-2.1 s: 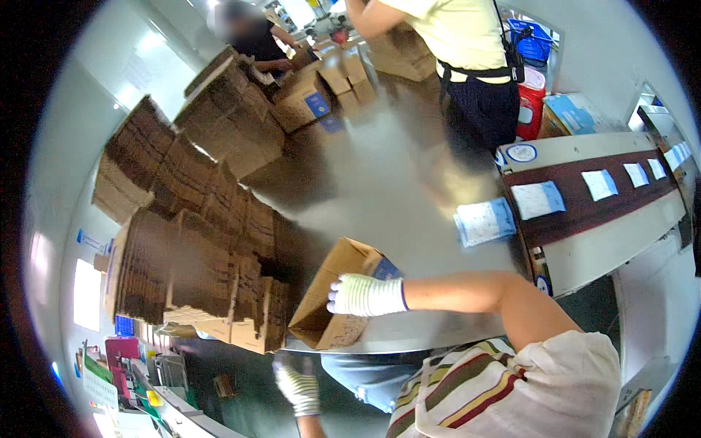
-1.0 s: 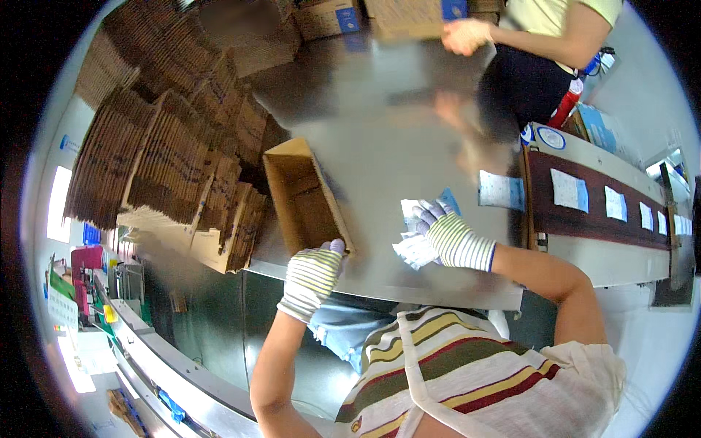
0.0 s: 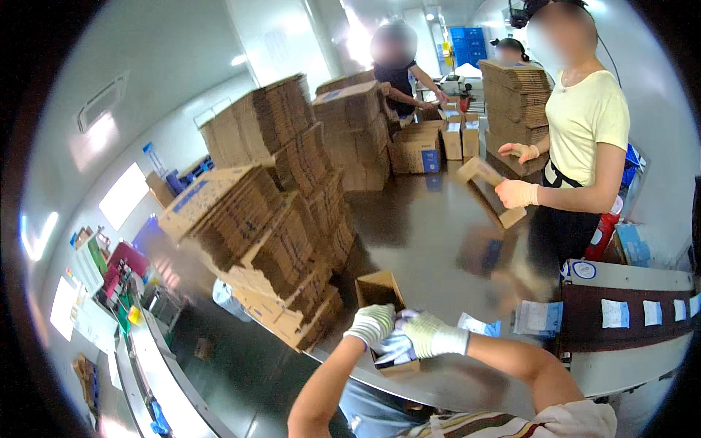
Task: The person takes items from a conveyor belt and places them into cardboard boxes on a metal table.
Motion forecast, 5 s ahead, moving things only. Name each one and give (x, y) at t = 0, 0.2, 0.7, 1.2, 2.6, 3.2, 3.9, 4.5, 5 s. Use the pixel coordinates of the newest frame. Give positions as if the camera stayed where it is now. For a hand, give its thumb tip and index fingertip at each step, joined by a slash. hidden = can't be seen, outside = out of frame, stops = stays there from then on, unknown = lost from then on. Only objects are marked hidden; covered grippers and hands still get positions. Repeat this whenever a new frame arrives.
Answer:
brown cardboard box with blue label: (384, 312) (379, 316) (370, 321) (374, 328) (388, 333) (389, 323) (387, 330) stops
bunch of white and blue packets: (396, 342) hidden hidden hidden (403, 367) stops
white and blue packet: (480, 326) (480, 326) (480, 326) (480, 326) (480, 326) (480, 326) (469, 336) (472, 332) (470, 341)
bunch of white and blue packets: (538, 318) (538, 318) (538, 318) (538, 318) (391, 324) (394, 340) (398, 356) stops
left hand: (397, 318)/(388, 315) (391, 336)/(388, 333) (391, 350)/(382, 347) (388, 351)/(377, 348) (384, 306)/(378, 306) (412, 337)/(401, 336) stops
right hand: (398, 360)/(397, 325) (392, 386)/(389, 358) (404, 370)/(407, 347) (544, 303)/(543, 289) (394, 343)/(389, 310) (393, 380)/(392, 366) (460, 342)/(470, 317) (462, 379)/(458, 365) (484, 346)/(475, 324)

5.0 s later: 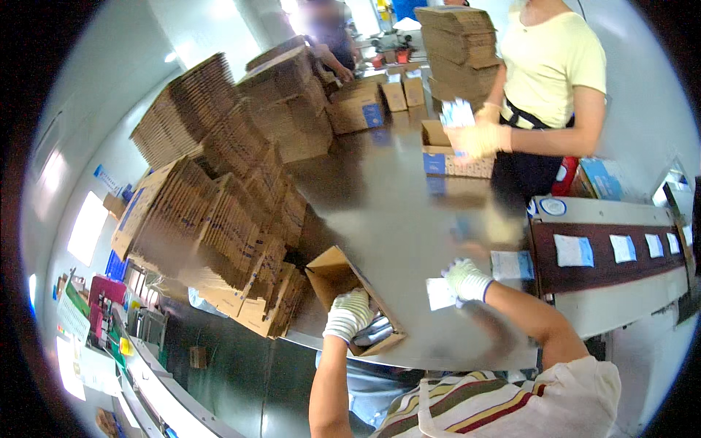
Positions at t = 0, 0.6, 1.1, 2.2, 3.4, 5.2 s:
brown cardboard box with blue label: (353, 298) (353, 304) (350, 307) (357, 301) (363, 298) (362, 129)
white and blue packet: (444, 292) (439, 331) (529, 257) hidden hidden hidden
bunch of white and blue packets: (512, 265) (512, 265) (512, 265) (478, 319) (325, 287) hidden
left hand: (375, 301)/(365, 299) (368, 307)/(360, 301) (367, 309)/(359, 302) (379, 302)/(367, 300) (383, 308)/(373, 301) (157, 172)/(142, 150)
right hand: (459, 296)/(446, 274) (443, 324)/(449, 324) (536, 254)/(536, 244) (487, 327)/(475, 299) (343, 282)/(334, 235) (386, 328)/(382, 305)

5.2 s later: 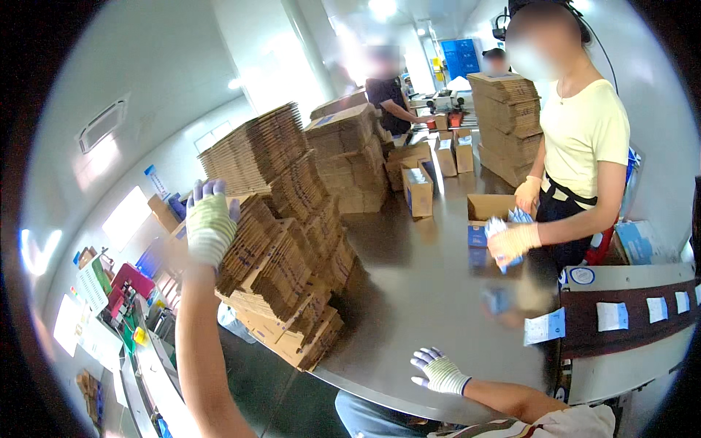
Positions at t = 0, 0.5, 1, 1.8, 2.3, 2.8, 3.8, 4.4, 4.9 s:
brown cardboard box with blue label: (197, 232) (197, 232) (201, 231) (172, 227) (399, 364) (418, 369) (406, 360) (401, 358) (387, 328)
left hand: (231, 203)/(218, 179) (249, 208)/(242, 189) (247, 210)/(239, 196) (147, 300)/(133, 277) (319, 384)/(325, 376) (361, 379)/(353, 379) (397, 380)/(380, 378) (423, 369)/(409, 352) (391, 349)/(377, 338)
right hand: (415, 376)/(415, 355) (415, 378)/(415, 359) (415, 378)/(415, 361) (414, 377)/(414, 359) (478, 309)/(466, 298) (471, 323)/(479, 306) (443, 344)/(444, 337) (425, 339)/(428, 333) (447, 328)/(468, 295)

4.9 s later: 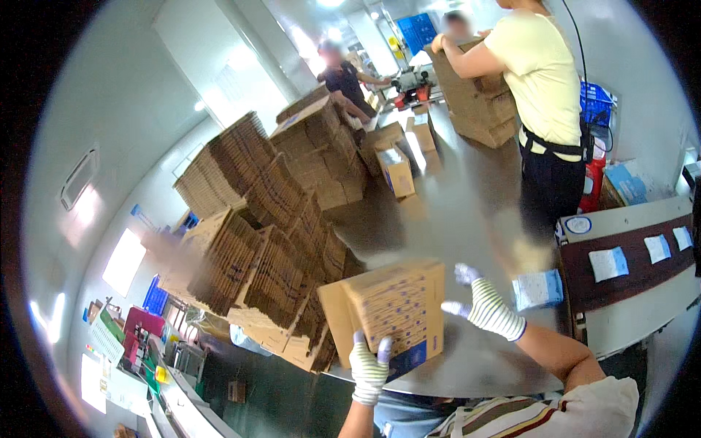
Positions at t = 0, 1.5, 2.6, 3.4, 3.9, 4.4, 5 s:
brown cardboard box with blue label: (386, 318) (386, 316) (380, 314) (384, 321) (395, 328) (392, 329) (401, 341)
bunch of white and blue packets: (537, 289) (498, 338) (404, 304) (402, 354) hidden hidden hidden
bunch of white and blue packets: hidden hidden (539, 287) (539, 287) (539, 287) (521, 321) (381, 323)
left hand: (392, 338)/(377, 329) (414, 361)/(406, 354) (421, 356)/(417, 353) (392, 328)/(390, 326) (413, 354)/(405, 351) (414, 358)/(409, 354) (427, 346)/(422, 347)
right hand: (444, 307)/(459, 270) (510, 345)/(500, 318) (412, 320)/(403, 309) (405, 366)/(400, 336) (465, 314)/(461, 294) (512, 339)/(508, 319) (389, 332)/(388, 312)

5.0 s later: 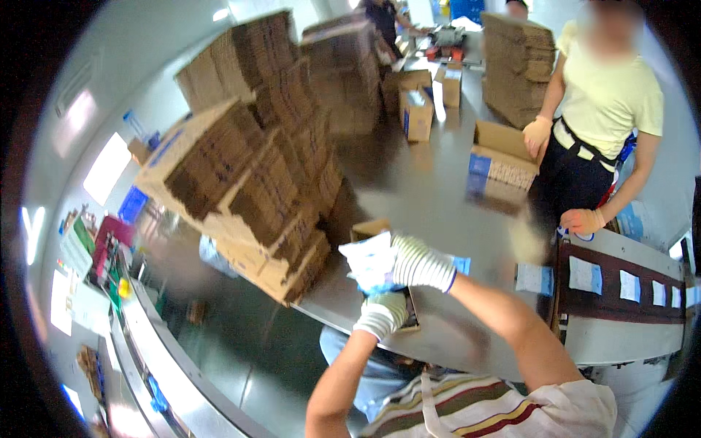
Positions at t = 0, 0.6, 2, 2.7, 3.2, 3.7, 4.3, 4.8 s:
brown cardboard box with blue label: (383, 287) (382, 279) (386, 283) (389, 292) (397, 291) (408, 137) stops
bunch of white and blue packets: (371, 263) (387, 292) (385, 318) (401, 324) (409, 322) (413, 298) hidden hidden
white and blue packet: (457, 265) hidden (455, 282) hidden hidden hidden hidden hidden
bunch of white and blue packets: (535, 279) (535, 279) (449, 267) (404, 226) (380, 255) (411, 253) hidden hidden
left hand: (408, 299)/(401, 298) (396, 261)/(389, 252) (403, 293)/(396, 282) (407, 302)/(402, 284) (414, 300)/(410, 282) (372, 314)/(370, 303) (390, 312)/(377, 291) (352, 282)/(348, 260)
right hand: (375, 274)/(378, 253) (416, 279)/(423, 250) (448, 281)/(452, 258) (400, 247)/(391, 213) (384, 264)/(388, 223) (416, 298)/(419, 282) (372, 231)/(362, 188) (420, 336)/(418, 312)

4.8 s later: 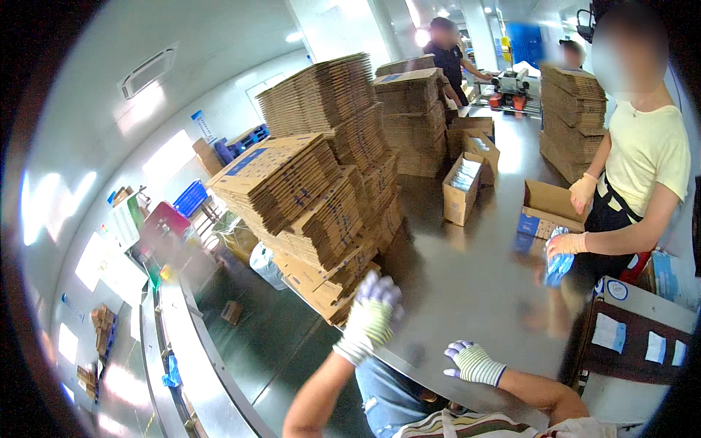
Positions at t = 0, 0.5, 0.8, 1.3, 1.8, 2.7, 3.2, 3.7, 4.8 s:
brown cardboard box with blue label: (261, 162) (261, 162) (256, 161) (249, 170) (274, 207) (459, 351) (454, 345) (456, 342) (447, 313)
left hand: (397, 311)/(396, 292) (307, 150)/(296, 128) (325, 143)/(317, 127) (306, 149)/(302, 134) (232, 364)/(214, 333) (402, 339)/(384, 334) (415, 344)/(406, 326) (436, 337)/(407, 334) (451, 349)/(441, 325)
right hand: (446, 373)/(449, 351) (447, 374)/(449, 354) (449, 374)/(452, 357) (447, 371)/(451, 356) (454, 356)/(457, 344) (535, 309)/(530, 307) (503, 323)/(499, 309) (477, 324)/(494, 327) (461, 329)/(480, 301)

